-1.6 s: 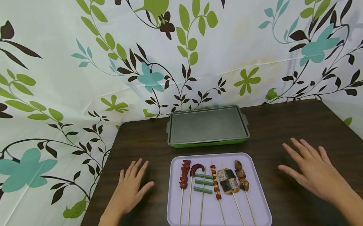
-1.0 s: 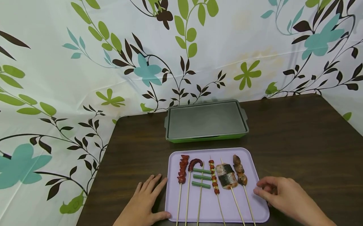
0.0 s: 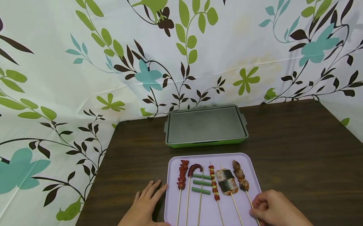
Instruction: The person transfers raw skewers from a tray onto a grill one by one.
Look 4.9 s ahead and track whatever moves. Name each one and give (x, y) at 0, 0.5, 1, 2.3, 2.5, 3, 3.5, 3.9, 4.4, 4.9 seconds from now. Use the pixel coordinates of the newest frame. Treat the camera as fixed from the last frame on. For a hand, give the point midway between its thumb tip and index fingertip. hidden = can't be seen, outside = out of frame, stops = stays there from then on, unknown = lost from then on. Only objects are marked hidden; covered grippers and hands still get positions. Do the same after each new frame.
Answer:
brown meat chunk skewer: (240, 176) (242, 171) (245, 133) (239, 119) stops
right hand: (253, 217) (259, 213) (254, 167) (247, 142) (246, 142) (246, 142) (249, 146) (252, 163) (246, 206) (240, 224)

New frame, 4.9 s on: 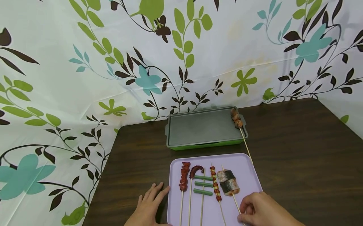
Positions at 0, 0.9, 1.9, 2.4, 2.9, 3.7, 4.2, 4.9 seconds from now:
silver-skinned fish skewer: (228, 182) (230, 181) (228, 168) (227, 138) (229, 126) (226, 121) stops
right hand: (241, 223) (247, 218) (247, 205) (238, 167) (236, 149) (233, 142) stops

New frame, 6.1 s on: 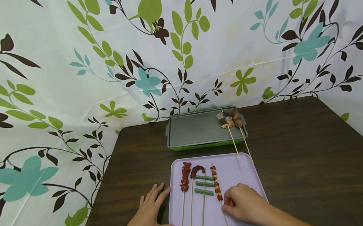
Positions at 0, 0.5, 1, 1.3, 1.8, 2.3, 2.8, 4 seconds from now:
thin red and yellow skewer: (217, 183) (216, 183) (217, 182) (218, 181) (217, 178) (212, 163) (212, 138) (216, 124)
right hand: (224, 214) (223, 222) (229, 217) (232, 216) (230, 214) (224, 196) (220, 167) (220, 145)

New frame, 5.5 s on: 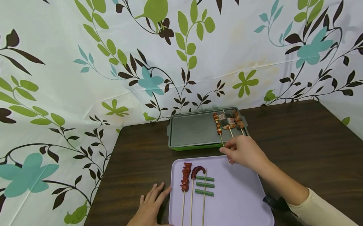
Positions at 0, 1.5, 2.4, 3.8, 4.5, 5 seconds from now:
green bean skewer: (205, 185) (205, 184) (211, 183) (206, 136) (208, 125) (208, 124)
right hand: (222, 154) (202, 220) (222, 214) (214, 162) (211, 144) (210, 144)

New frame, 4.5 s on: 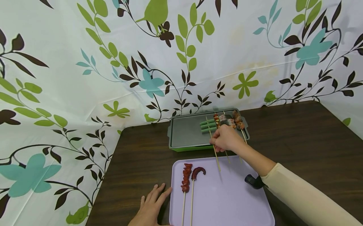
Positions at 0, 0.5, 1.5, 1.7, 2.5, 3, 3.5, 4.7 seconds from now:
right hand: (211, 145) (211, 144) (208, 146) (206, 148) (194, 196) (192, 215) (195, 219) (210, 218)

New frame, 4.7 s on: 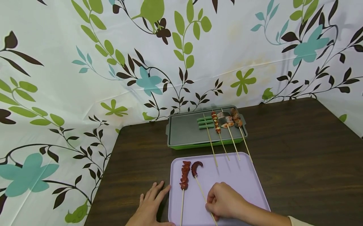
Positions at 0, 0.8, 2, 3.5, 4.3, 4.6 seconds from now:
octopus tentacle skewer: (195, 168) (188, 144) (193, 119) stops
right hand: (208, 214) (198, 188) (191, 146) (192, 147) (184, 168) (181, 199)

